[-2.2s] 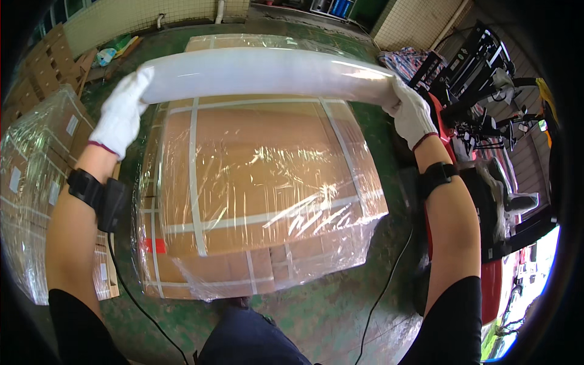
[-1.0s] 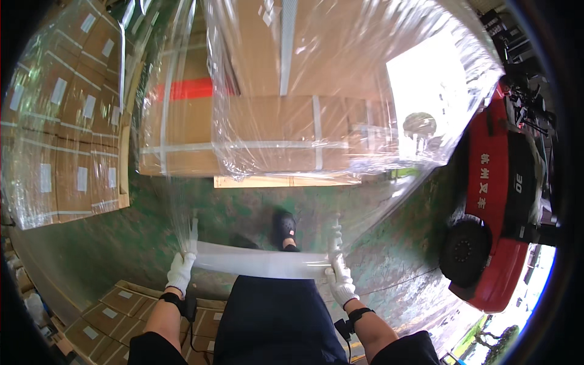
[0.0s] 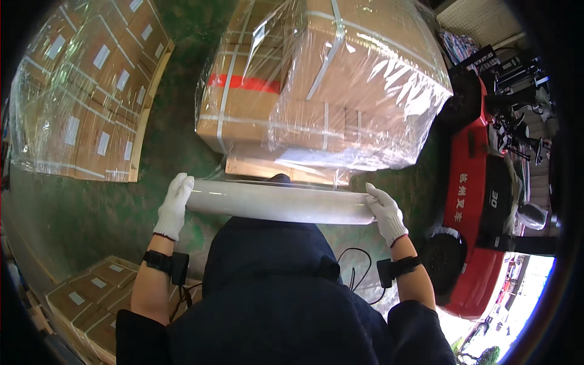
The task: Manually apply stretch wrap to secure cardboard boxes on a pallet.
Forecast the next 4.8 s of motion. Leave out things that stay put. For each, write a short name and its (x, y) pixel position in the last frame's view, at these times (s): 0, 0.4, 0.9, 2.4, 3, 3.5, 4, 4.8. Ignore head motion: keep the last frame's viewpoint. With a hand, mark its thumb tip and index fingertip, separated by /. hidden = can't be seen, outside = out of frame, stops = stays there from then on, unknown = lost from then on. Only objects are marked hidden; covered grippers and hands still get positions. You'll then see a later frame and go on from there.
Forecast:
roll of clear stretch wrap: (281, 203) (280, 142) (243, 67) outside outside outside outside outside
left hand: (187, 181)/(184, 177) (163, 133)/(166, 130) (150, 72)/(163, 81) outside outside outside outside outside
right hand: (369, 199)/(370, 187) (390, 134)/(385, 126) (407, 36)/(401, 36) outside outside outside outside outside

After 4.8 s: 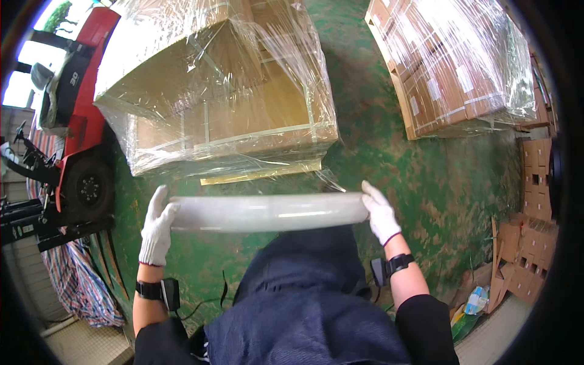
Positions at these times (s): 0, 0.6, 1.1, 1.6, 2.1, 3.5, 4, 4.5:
roll of clear stretch wrap: (269, 213) (286, 116) (285, 54) (328, 7) outside (236, 21) (248, 8) outside
left hand: (175, 205)/(165, 188) (170, 93)/(168, 79) (189, 11)/(172, 13) outside outside outside outside outside
right hand: (366, 196)/(364, 184) (384, 108)/(376, 103) (359, 60)/(352, 57) (369, 42)/(359, 39) outside outside/(285, 4) outside outside

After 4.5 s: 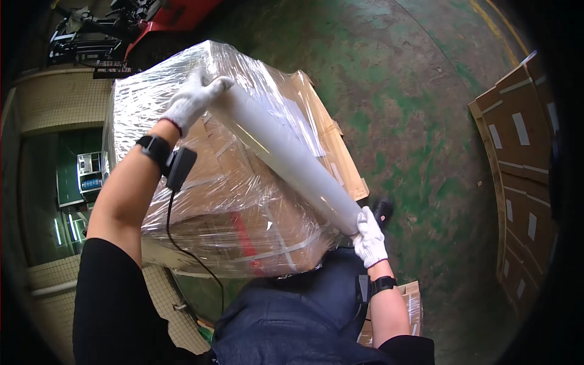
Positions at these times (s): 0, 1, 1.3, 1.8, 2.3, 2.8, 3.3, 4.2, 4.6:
roll of clear stretch wrap: (285, 157) (218, 256) (205, 277) (167, 280) (157, 290) (157, 272) (164, 242) (155, 274) (165, 279)
left hand: (224, 84)/(210, 70) (119, 248)/(125, 230) (120, 254)/(125, 243) (114, 254)/(115, 248) (115, 264)/(117, 261) (124, 248)/(126, 247) (142, 217)/(145, 215) (118, 263)/(117, 256) (120, 276)/(120, 271)
right hand: (358, 219)/(361, 206) (296, 296)/(311, 288) (273, 306)/(284, 300) (219, 311)/(226, 307) (203, 317)/(207, 314) (193, 304)/(199, 296) (184, 269)/(187, 266) (203, 302)/(209, 300) (223, 301)/(226, 295)

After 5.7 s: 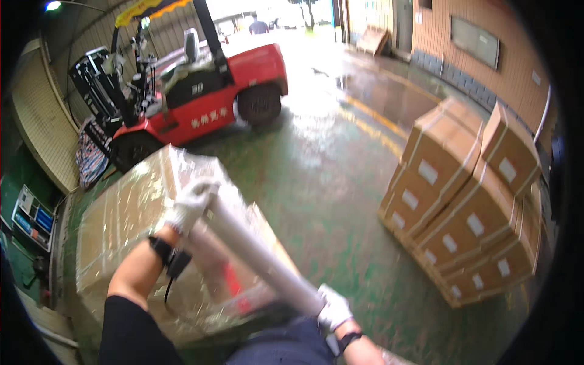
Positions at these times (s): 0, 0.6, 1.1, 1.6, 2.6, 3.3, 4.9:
roll of clear stretch wrap: (262, 258) (278, 207) (254, 159) (198, 153) (113, 207) (84, 246) (137, 363)
left hand: (213, 190)/(217, 185) (250, 157)/(247, 153) (232, 107)/(225, 109) (167, 115)/(162, 121) (82, 187)/(79, 191) (52, 237)/(53, 242) (87, 360)/(87, 362)
right hand: (322, 290)/(319, 293) (330, 238)/(326, 237) (298, 174)/(299, 179) (238, 157)/(242, 161) (140, 203)/(142, 205) (104, 252)/(105, 252) outside

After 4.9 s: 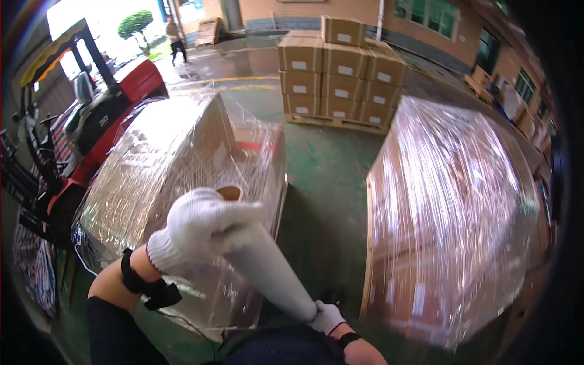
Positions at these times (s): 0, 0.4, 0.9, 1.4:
roll of clear stretch wrap: (267, 271) (280, 179) (264, 118) (229, 116)
left hand: (247, 223)/(254, 207) (271, 98)/(271, 90) (238, 67)/(235, 67) (187, 96)/(184, 98)
right hand: (315, 300)/(305, 301) (325, 222)/(322, 225) (309, 152)/(306, 153) (275, 128)/(272, 135)

